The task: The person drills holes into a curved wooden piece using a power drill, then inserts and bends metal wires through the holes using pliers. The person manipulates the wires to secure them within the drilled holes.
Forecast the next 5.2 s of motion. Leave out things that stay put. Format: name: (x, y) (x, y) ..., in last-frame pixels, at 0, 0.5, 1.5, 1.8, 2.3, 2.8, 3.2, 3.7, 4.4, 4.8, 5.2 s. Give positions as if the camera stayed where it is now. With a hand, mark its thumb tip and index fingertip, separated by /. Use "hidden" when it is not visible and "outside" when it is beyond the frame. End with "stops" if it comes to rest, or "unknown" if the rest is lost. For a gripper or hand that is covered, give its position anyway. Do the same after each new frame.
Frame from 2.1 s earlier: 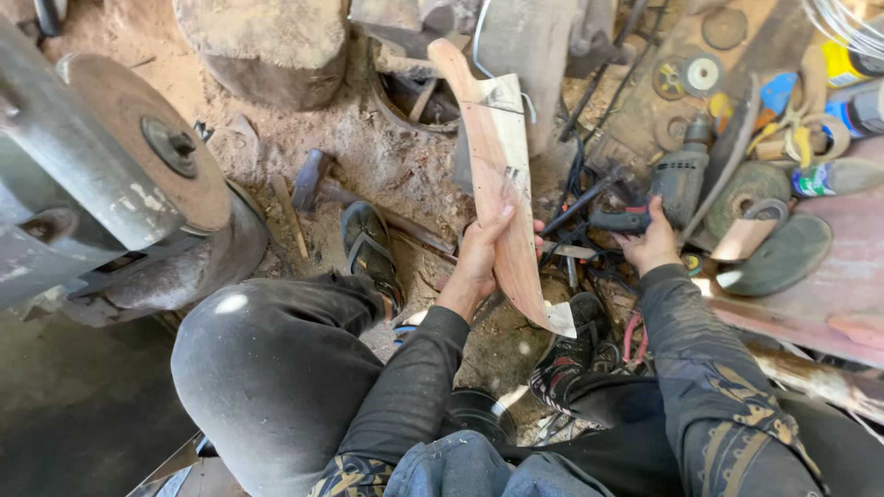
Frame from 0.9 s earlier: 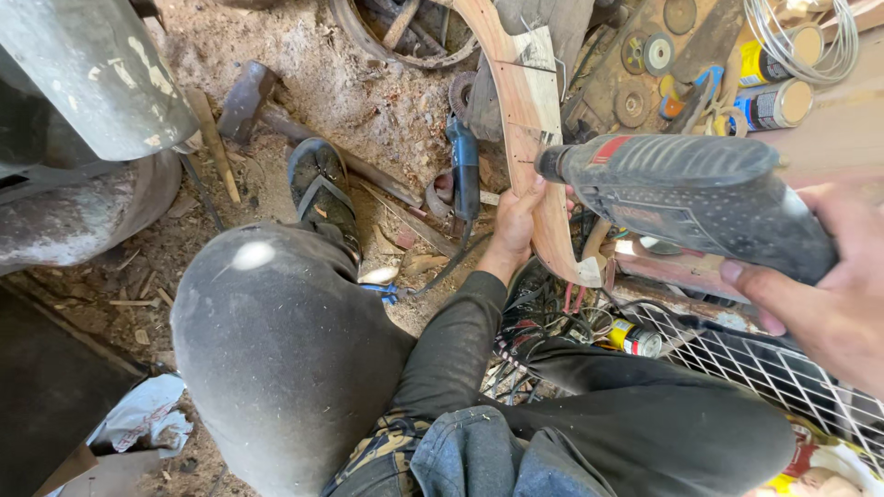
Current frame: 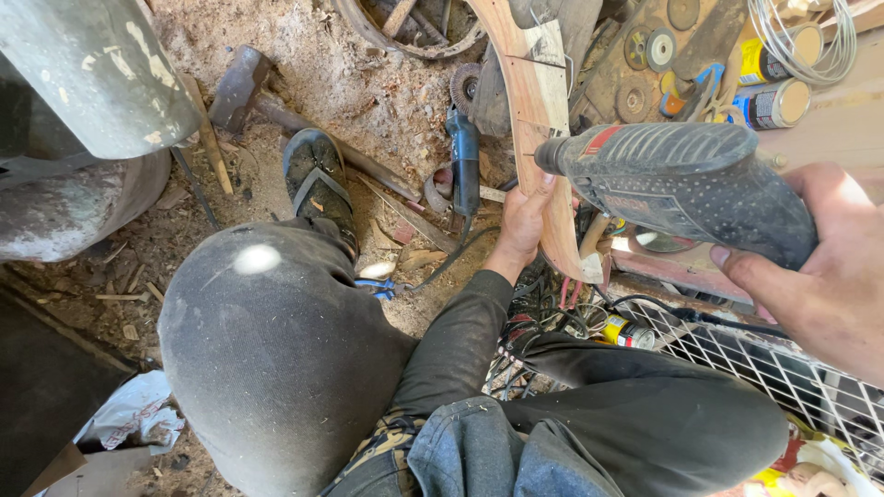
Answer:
curved wooden sheath: (539, 119) (538, 118) (537, 119) (539, 122) (540, 121) (537, 121) (538, 126) (539, 164) (511, 166) (544, 177) (541, 173)
gray power drill: (670, 182) (661, 179) (621, 180) (630, 180) (641, 179) (623, 182) (651, 188) (740, 229) (778, 234) (747, 244) (706, 229)
bent metal wire: (568, 61) (567, 61) (564, 64) (568, 60) (574, 55) (575, 55) (576, 54) (569, 95) (519, 111) (359, 122) (359, 122)
left hand: (551, 167)/(569, 172) (552, 167)/(570, 173) (547, 165)/(566, 168) (548, 167)/(563, 172) (548, 167)/(566, 174) (546, 165)/(565, 172) (546, 166)/(563, 172) (546, 190)/(570, 184) (531, 181)/(543, 164) (563, 183)/(570, 181) (562, 179)/(574, 176)
right hand: (724, 254)/(767, 202) (715, 251)/(758, 198) (668, 267)/(668, 221) (682, 256)/(687, 228) (685, 257)/(700, 242) (666, 259)/(683, 231) (705, 274)/(712, 236) (783, 320)/(778, 315) (803, 341)/(788, 316) (788, 344)/(768, 309) (749, 316)/(754, 294)

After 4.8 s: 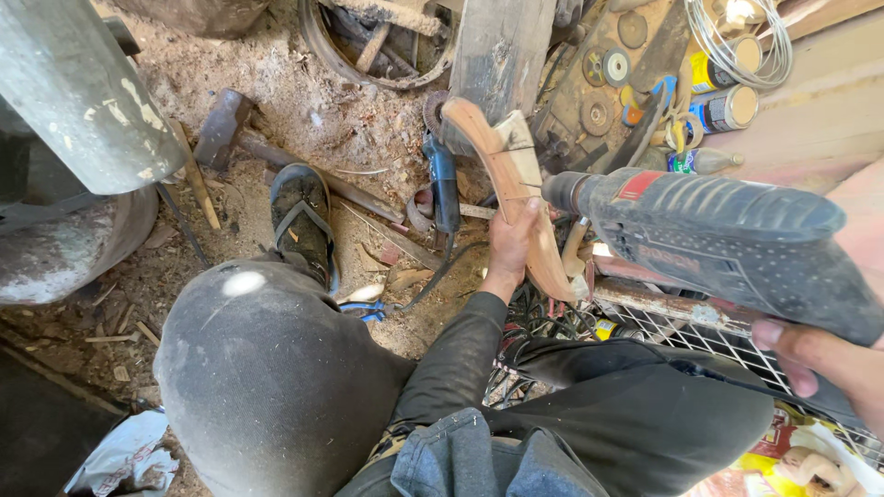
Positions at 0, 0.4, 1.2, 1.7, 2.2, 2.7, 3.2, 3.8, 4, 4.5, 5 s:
curved wooden sheath: (519, 191) (516, 187) (513, 185) (513, 182) (512, 179) (512, 178) (510, 167) (509, 165) (512, 166) (530, 214) (531, 216)
gray power drill: (711, 237) (672, 227) (650, 222) (647, 219) (640, 211) (632, 210) (602, 206) (596, 206) (606, 207) (668, 194) (646, 206)
left hand: (538, 195)/(544, 193) (536, 191)/(548, 188) (538, 189)/(544, 179) (537, 192)/(544, 183) (537, 193)/(545, 188) (539, 189)/(545, 185) (534, 189)/(545, 181) (535, 191)/(544, 181) (533, 189)/(544, 179) (547, 209)/(563, 211) (547, 220)/(562, 221)
right hand: (759, 328)/(739, 298) (720, 305)/(722, 283) (702, 296)/(702, 280) (699, 293)/(699, 275) (695, 284)/(698, 267) (689, 282)/(693, 266) (653, 272)/(661, 250) (651, 272)/(662, 256) (659, 279)/(675, 266) (721, 281)/(727, 262) (704, 284)/(708, 268)

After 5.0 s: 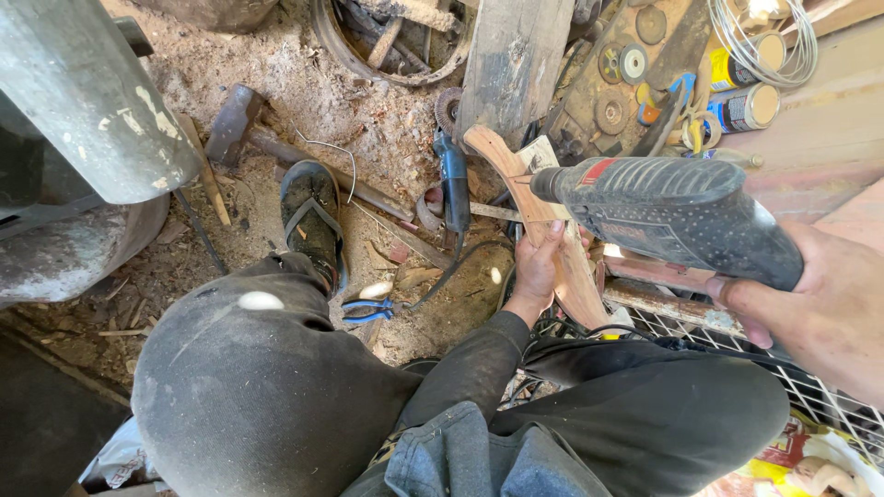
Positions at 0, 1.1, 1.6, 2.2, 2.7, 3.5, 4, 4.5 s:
curved wooden sheath: (543, 217) (540, 217) (538, 215) (536, 210) (553, 140) (515, 106) (528, 139) (531, 135)
gray power drill: (663, 210) (622, 203) (626, 199) (627, 199) (804, 207) (748, 248) (661, 254) (650, 257)
left hand: (559, 220)/(574, 222) (558, 222)/(569, 223) (553, 220)/(567, 223) (553, 221)/(565, 220) (507, 132)/(542, 117) (482, 165)/(467, 165) (518, 204)/(514, 200) (520, 206)/(516, 202)
right hand: (721, 291)/(725, 275) (683, 276)/(691, 262) (687, 273)/(696, 263) (673, 268)/(694, 264) (752, 349)/(746, 337) (755, 349)/(744, 333) (705, 327)/(697, 311) (691, 332)/(691, 324)

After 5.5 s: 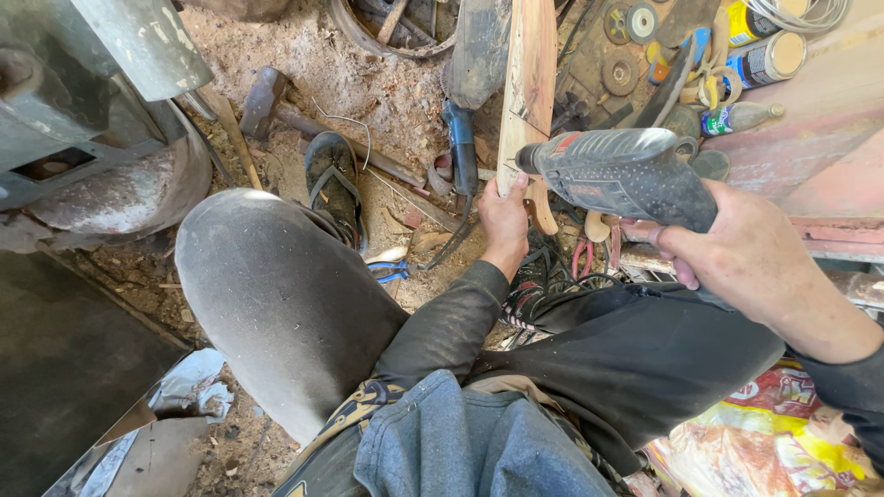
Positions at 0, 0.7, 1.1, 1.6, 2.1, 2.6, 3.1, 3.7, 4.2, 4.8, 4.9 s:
gray power drill: (619, 174) (599, 169) (587, 170) (594, 170) (580, 171) (650, 154) (632, 153) (626, 151) (616, 149) (590, 146) (590, 145)
left hand: (524, 168)/(522, 167) (523, 168)/(520, 167) (521, 167)/(518, 166) (521, 167)/(519, 167) (517, 167)/(514, 165) (518, 175)/(516, 178) (524, 176)/(523, 179) stops
right hand: (646, 229)/(654, 232) (622, 218)/(634, 219) (617, 222)/(628, 212) (621, 223)/(634, 220) (610, 227)/(616, 211) (693, 227)/(691, 201) (668, 218)/(664, 211) (661, 209)/(668, 215) (651, 208)/(658, 207) (623, 198)/(638, 202) (622, 197)/(636, 199)

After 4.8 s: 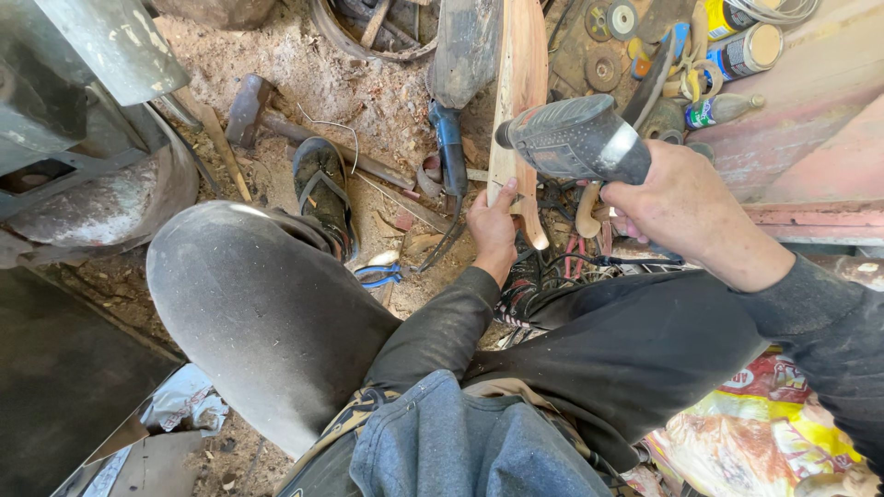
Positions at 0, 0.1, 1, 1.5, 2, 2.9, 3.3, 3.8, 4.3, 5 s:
curved wooden sheath: (521, 97) (521, 97) (519, 90) (518, 101) (480, 65) (437, 22) (441, 36) (442, 39) stops
gray power drill: (575, 141) (575, 140) (572, 136) (661, 146) (735, 190) (610, 169) (588, 148) (576, 144) (566, 135) (541, 141)
left hand: (513, 179)/(513, 182) (512, 178)/(513, 180) (508, 170)/(510, 174) (507, 167)/(506, 169) (472, 132)/(498, 135) (432, 69)/(422, 73) (432, 70)/(419, 64) (435, 74)/(419, 71) (431, 75)/(420, 74) (434, 77)/(426, 79)
right hand: (610, 191)/(625, 194) (608, 190)/(623, 191) (605, 186)/(617, 189) (702, 222)/(703, 208) (742, 329)/(726, 316) (651, 238)/(652, 230) (623, 212)/(604, 198) (614, 205)/(607, 198) (593, 188)/(604, 188) (571, 187)/(583, 184)

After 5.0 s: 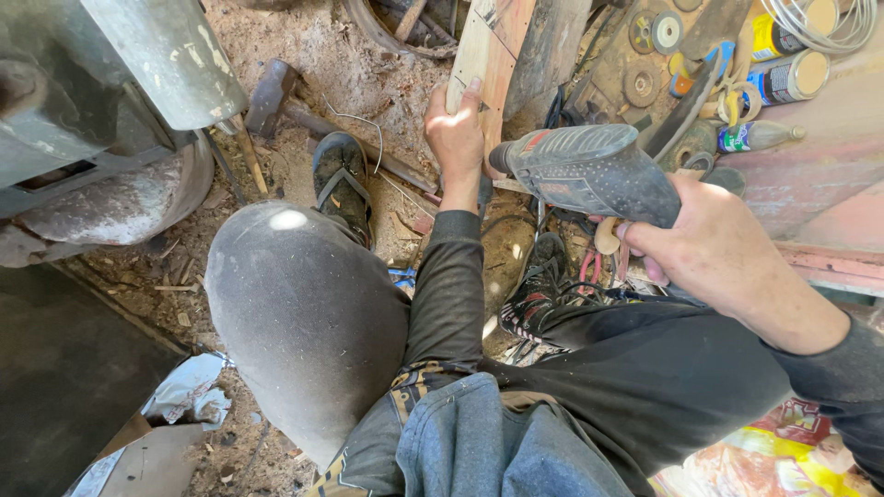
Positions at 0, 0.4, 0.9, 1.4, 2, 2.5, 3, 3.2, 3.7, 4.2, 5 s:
curved wooden sheath: (488, 48) (496, 40) (498, 34) (504, 92) (524, 138) (516, 144) (519, 140) (521, 141) stops
gray power drill: (591, 171) (611, 173) (610, 174) (737, 175) (669, 206) (666, 223) (644, 233) (641, 230) (640, 229) (631, 223) (610, 212)
left hand: (472, 83)/(461, 83) (481, 85)/(468, 89) (479, 86)/(467, 88) (496, 158)/(468, 145) (528, 186)/(519, 170) (535, 201)/(539, 181) (531, 193)/(540, 190) (531, 193)/(542, 190) (531, 191)/(545, 192) stops
right hand: (620, 224)/(630, 220) (635, 230)/(654, 229) (633, 230)/(649, 232) (767, 263)/(763, 237) (706, 276)/(693, 268) (700, 294)/(698, 282) (666, 294)/(669, 292) (662, 293)/(667, 292) (670, 296)/(669, 281) (667, 283)/(677, 269) (630, 263)/(648, 242)

